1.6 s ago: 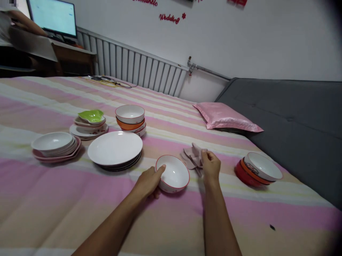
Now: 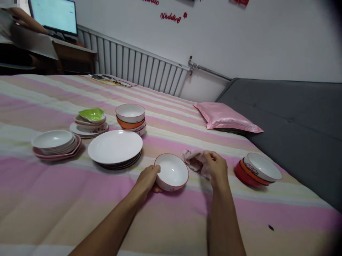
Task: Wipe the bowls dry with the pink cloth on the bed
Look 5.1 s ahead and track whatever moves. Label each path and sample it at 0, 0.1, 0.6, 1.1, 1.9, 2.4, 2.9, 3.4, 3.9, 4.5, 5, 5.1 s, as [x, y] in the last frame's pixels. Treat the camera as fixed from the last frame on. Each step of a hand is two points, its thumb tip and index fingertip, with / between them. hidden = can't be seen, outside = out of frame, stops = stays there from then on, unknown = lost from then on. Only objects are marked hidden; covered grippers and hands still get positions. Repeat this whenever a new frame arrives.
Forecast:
white bowl with red rim and foot: [172, 173] [171, 173] [171, 173] [171, 173] [173, 174] [173, 181] [168, 172] [166, 163] [173, 176] [171, 165] [169, 158] [170, 158]
pink cloth: [197, 161] [197, 161] [203, 160] [178, 170] [174, 169] [178, 177] [178, 176] [175, 177] [183, 172] [181, 173] [176, 175] [178, 176]
left hand: [158, 169]/[161, 174] [158, 169]/[161, 174] [157, 169]/[160, 174] [160, 169]/[162, 175] [159, 169]/[164, 169] [162, 172]/[168, 163] [153, 167]/[160, 159] [155, 165]/[156, 151] [172, 182]/[175, 166] [171, 179]/[168, 158] [173, 175]/[165, 154] [174, 175]/[167, 155]
right hand: [203, 151]/[202, 154] [207, 150]/[205, 152] [222, 148]/[220, 154] [192, 156]/[187, 166] [179, 167]/[175, 150] [181, 166]/[174, 166] [176, 161]/[173, 164] [174, 163]/[170, 160] [183, 161]/[174, 153] [181, 157]/[180, 161] [171, 158]/[168, 158] [176, 158]/[173, 160]

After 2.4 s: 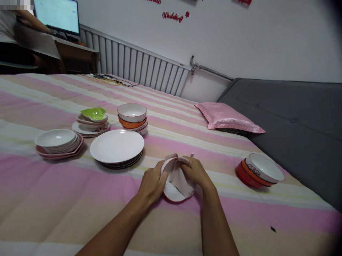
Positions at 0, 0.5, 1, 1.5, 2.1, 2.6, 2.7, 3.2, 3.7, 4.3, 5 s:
white bowl with red rim and foot: [175, 181] [170, 172] [168, 163] [176, 176] [173, 165] [171, 158] [172, 158] [174, 179] [174, 174] [170, 162] [169, 175]
left hand: [164, 172]/[170, 162] [155, 167]/[162, 158] [158, 164]/[158, 151] [175, 181]/[177, 166] [174, 179]/[170, 158] [176, 174]/[167, 154] [177, 175]/[169, 155] [175, 183]/[176, 163] [170, 181]/[171, 163] [167, 167]/[165, 152] [172, 177]/[168, 162]
right hand: [183, 165]/[176, 165] [178, 160]/[175, 163] [176, 162]/[172, 159] [185, 161]/[176, 153] [183, 157]/[182, 161] [174, 157]/[170, 158] [178, 157]/[175, 160] [189, 165]/[174, 155] [187, 162]/[177, 159] [179, 161]/[176, 164] [187, 165]/[173, 153]

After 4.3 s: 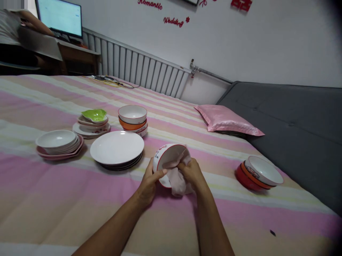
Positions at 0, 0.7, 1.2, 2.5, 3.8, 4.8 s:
white bowl with red rim and foot: [170, 164] [168, 177] [170, 170] [165, 164] [165, 162] [165, 161]
pink cloth: [178, 178] [179, 173] [182, 175] [180, 173] [182, 167] [183, 167]
left hand: [167, 169]/[165, 154] [172, 179]/[168, 164] [168, 176]/[168, 159] [165, 168]/[163, 165] stops
right hand: [179, 163]/[176, 166] [186, 167]/[173, 155] [184, 160]/[178, 161] [170, 175]/[164, 166] [160, 174]/[152, 168] [162, 173]/[158, 178]

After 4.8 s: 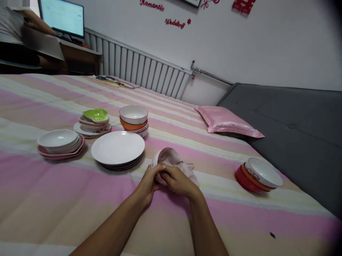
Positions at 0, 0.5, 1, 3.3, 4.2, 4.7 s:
white bowl with red rim and foot: [166, 161] [166, 164] [167, 164] hidden [177, 175] [168, 172]
pink cloth: [183, 168] [185, 170] [183, 167] [170, 175] [186, 172] [173, 164]
right hand: [162, 174]/[159, 179] [163, 171]/[159, 158] [167, 175]/[165, 182] [161, 166]/[151, 161] [182, 157]/[175, 155] [168, 159]/[165, 151]

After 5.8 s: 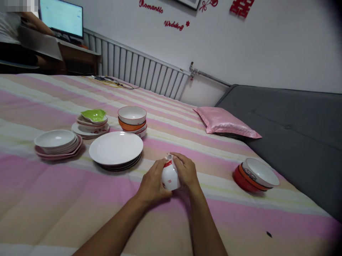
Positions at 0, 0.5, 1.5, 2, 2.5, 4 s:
white bowl with red rim and foot: [171, 176] [174, 179] [182, 166] [169, 170] [167, 176] [172, 184]
pink cloth: [176, 167] [186, 181] [186, 189] [185, 185] [175, 160] hidden
left hand: [167, 189]/[170, 161] [165, 192]/[177, 168] [171, 175]/[165, 153] [152, 157]/[158, 157] [158, 160]/[160, 170] [155, 174]/[166, 169]
right hand: [175, 157]/[169, 153] [177, 158]/[172, 157] [192, 152]/[186, 160] [183, 151]/[176, 150] [176, 154]/[167, 154] [193, 174]/[176, 168]

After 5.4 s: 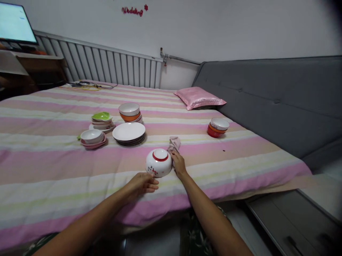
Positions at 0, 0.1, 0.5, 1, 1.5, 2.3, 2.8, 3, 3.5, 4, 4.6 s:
white bowl with red rim and foot: [159, 163] [157, 164] [149, 165] [151, 166] [148, 165] [150, 166] [152, 166] [152, 166] [151, 162] [152, 163] [151, 166]
pink cloth: [174, 144] [173, 146] [170, 147] [157, 150] [161, 155] [166, 165] [184, 156] [177, 152] [164, 164] [166, 164] [169, 161]
left hand: [154, 173]/[156, 175] [153, 175]/[153, 178] [145, 176]/[139, 181] [151, 181]/[143, 155] [151, 180]/[143, 155] [153, 180]/[145, 155] [152, 181]/[144, 156] [152, 180]/[144, 156] [145, 179]/[142, 158] [145, 177]/[143, 157] [154, 176]/[142, 159]
right hand: [172, 153]/[167, 153] [170, 154]/[166, 154] [160, 154]/[158, 155] [162, 148]/[162, 139] [153, 169]/[151, 160] [158, 168]/[161, 161] [198, 142]/[199, 146] [185, 148]/[185, 150] [142, 184]/[138, 181] [142, 190]/[140, 171] [154, 176]/[161, 158]

